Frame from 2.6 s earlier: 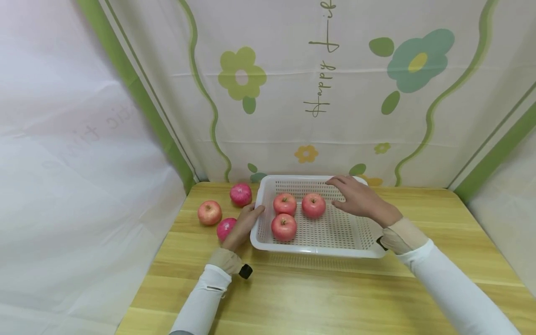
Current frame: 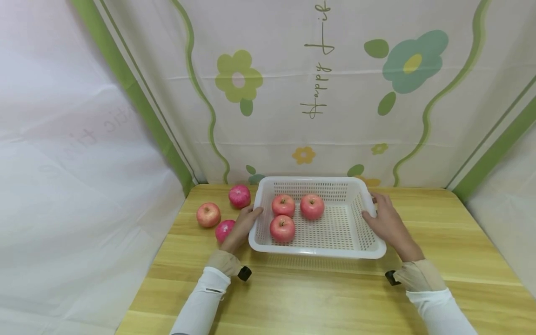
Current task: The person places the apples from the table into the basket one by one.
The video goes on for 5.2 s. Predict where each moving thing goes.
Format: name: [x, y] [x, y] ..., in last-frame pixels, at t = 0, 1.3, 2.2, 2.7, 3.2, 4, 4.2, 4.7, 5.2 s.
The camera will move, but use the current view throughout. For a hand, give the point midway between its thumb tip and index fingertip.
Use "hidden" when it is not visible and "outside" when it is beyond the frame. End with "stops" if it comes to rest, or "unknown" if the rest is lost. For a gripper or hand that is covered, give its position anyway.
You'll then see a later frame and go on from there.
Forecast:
left hand: [263, 208] [262, 208] [250, 205] [244, 209] [240, 218] [237, 233] stops

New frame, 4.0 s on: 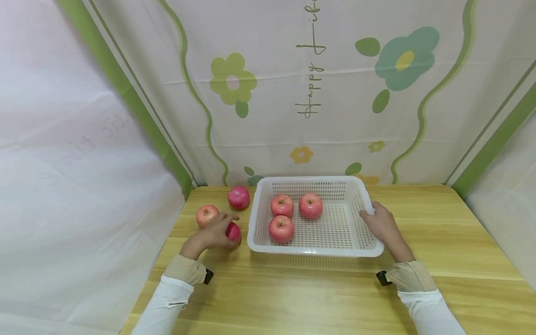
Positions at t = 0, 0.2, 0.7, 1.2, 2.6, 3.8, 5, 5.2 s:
dark pink round fruit: [230, 234] [230, 235] [231, 235] [231, 235] [231, 231] [228, 220] [235, 206] [237, 205]
left hand: [236, 235] [235, 237] [234, 238] [235, 236] [236, 232] [234, 223] [239, 207] [241, 207]

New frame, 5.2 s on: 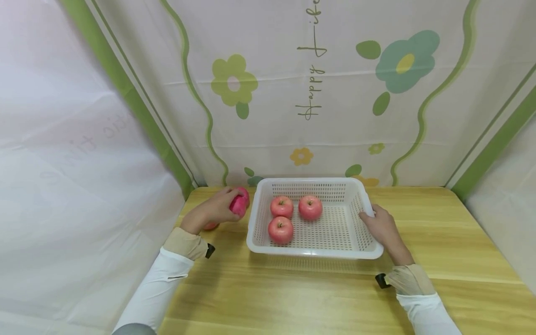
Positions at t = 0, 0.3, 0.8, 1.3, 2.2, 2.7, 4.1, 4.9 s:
dark pink round fruit: [237, 206] [239, 203] [243, 200] [249, 198] [262, 196] [272, 194] [291, 190] [300, 186]
left hand: [241, 207] [242, 206] [248, 202] [254, 200] [268, 199] [278, 199] [297, 194] [305, 190]

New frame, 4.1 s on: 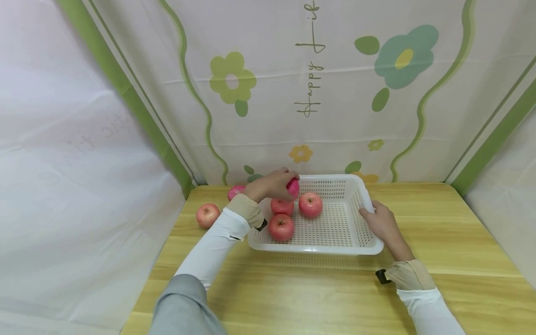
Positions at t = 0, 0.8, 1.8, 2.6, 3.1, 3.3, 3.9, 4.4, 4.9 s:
dark pink round fruit: [291, 188] [300, 184] [313, 185] [326, 189] [332, 190] [334, 190] [340, 192] stops
left hand: [296, 191] [305, 188] [319, 189] [331, 192] [338, 191] [341, 191] [346, 192] [348, 195] [347, 197]

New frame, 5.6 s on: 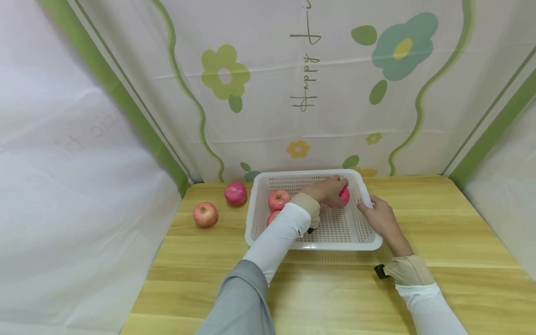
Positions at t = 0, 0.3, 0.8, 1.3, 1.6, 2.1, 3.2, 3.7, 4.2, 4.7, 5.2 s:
left hand: [346, 197] [346, 199] [347, 201] [347, 202] [348, 201] [349, 201] [344, 197] [332, 196] [326, 198] [319, 198] [312, 203]

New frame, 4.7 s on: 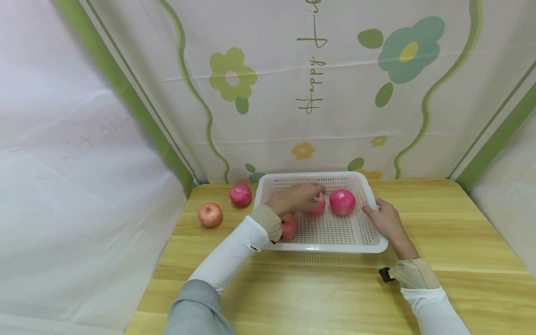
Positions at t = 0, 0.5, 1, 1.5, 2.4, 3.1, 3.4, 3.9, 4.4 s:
left hand: [324, 200] [317, 205] [310, 207] [300, 206] [273, 202] [259, 203] [254, 204] [246, 208] [232, 209]

